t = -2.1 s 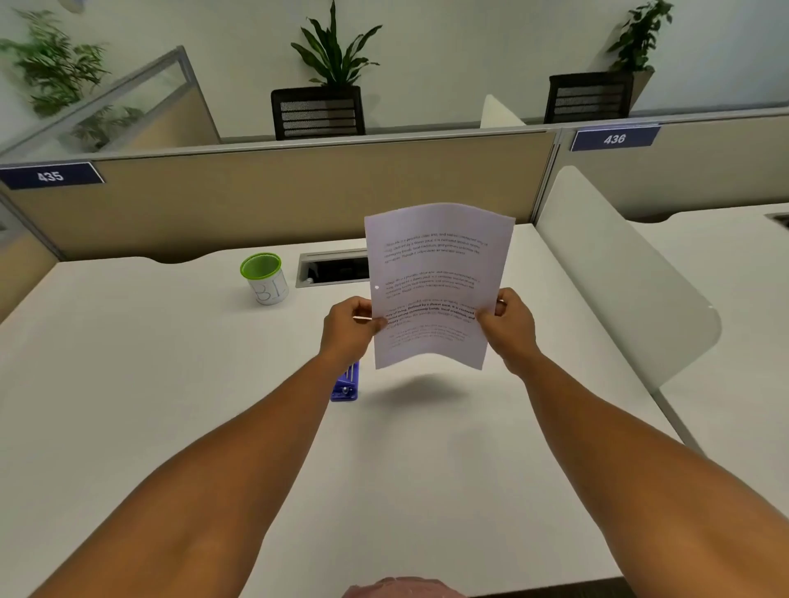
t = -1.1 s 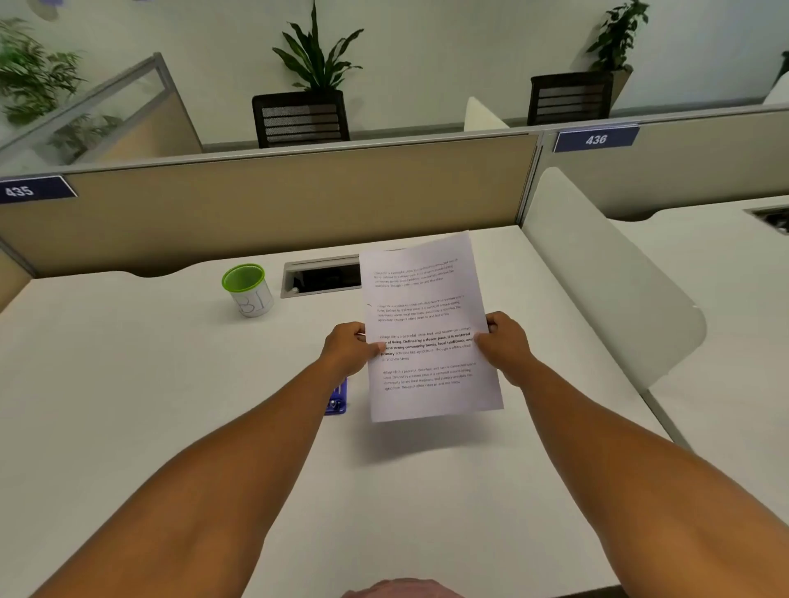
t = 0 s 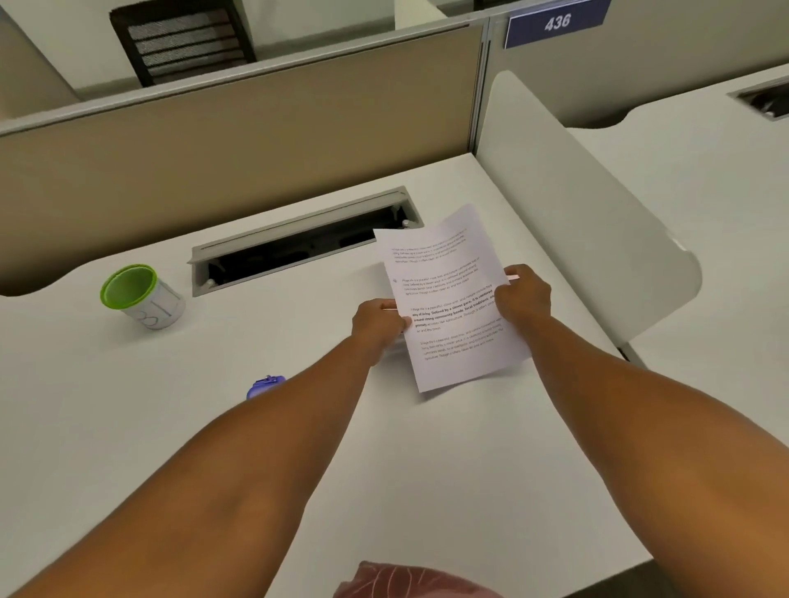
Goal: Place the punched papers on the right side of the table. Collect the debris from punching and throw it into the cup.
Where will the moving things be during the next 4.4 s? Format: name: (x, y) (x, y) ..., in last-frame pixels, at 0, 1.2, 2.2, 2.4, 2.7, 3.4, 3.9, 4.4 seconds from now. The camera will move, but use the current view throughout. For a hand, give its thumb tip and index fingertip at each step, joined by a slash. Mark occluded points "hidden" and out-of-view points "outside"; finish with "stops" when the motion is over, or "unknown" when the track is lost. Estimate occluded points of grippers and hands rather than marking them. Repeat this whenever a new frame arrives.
punched printed papers: (452, 300) (472, 287) (474, 281) stops
blue hole punch: (264, 388) (264, 388) (264, 388) (264, 388) (264, 388) (268, 409) (253, 405) (183, 428)
left hand: (407, 323)/(406, 309) (427, 297)/(409, 292) (318, 336)/(321, 331) (284, 355)/(284, 348) (252, 384)/(245, 377) (254, 396)/(267, 413) (228, 401)/(246, 410) (155, 423)/(164, 429)
right hand: (509, 288)/(507, 271) (519, 271)/(532, 256) (402, 332)/(409, 319) (372, 350)/(383, 330) (337, 371)/(350, 346) (310, 408)/(317, 379) (308, 409)/(317, 381) (306, 407)/(309, 393)

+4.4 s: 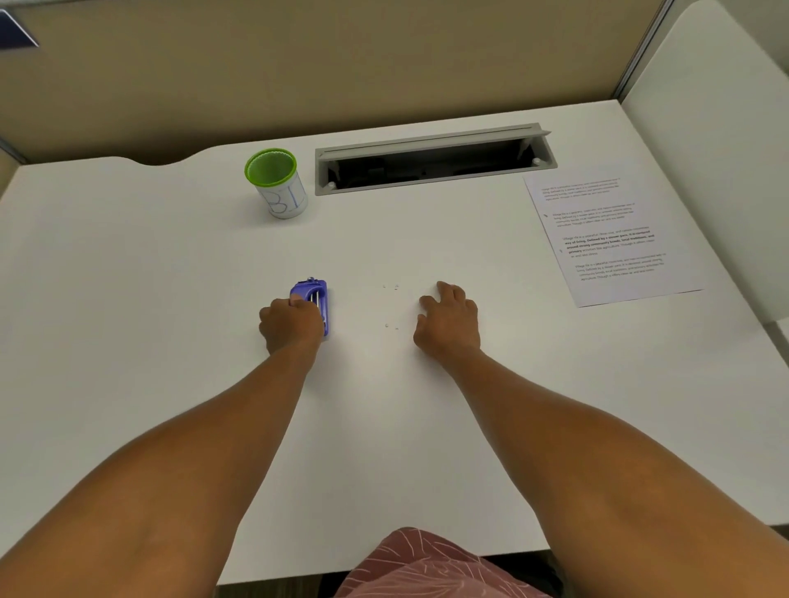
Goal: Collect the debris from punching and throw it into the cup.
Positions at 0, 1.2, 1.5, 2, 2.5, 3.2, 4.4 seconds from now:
blue hole punch: (311, 308) (276, 319) stops
left hand: (286, 298)/(286, 309) (344, 299)/(340, 300) (383, 320)/(374, 322) (377, 317)/(380, 320) (398, 327)/(388, 318) (404, 333)/(386, 318) (384, 310)/(381, 318)
right hand: (426, 315)/(426, 305) (408, 287)/(406, 287) (397, 279)/(392, 284) (391, 281)/(388, 282) (382, 284)/(381, 283) (405, 274)/(398, 281) (411, 279)/(402, 282)

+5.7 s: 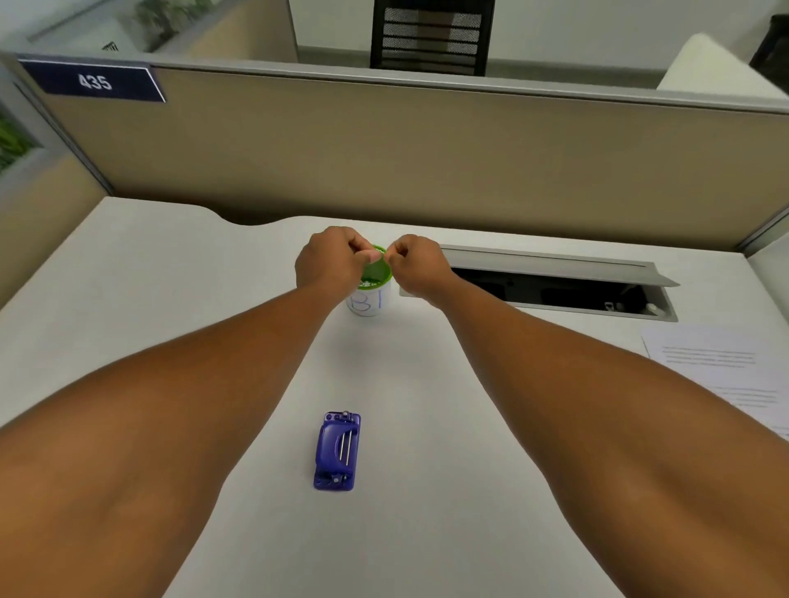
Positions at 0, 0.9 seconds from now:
left hand: (376, 250)/(368, 253) (354, 253)/(357, 253)

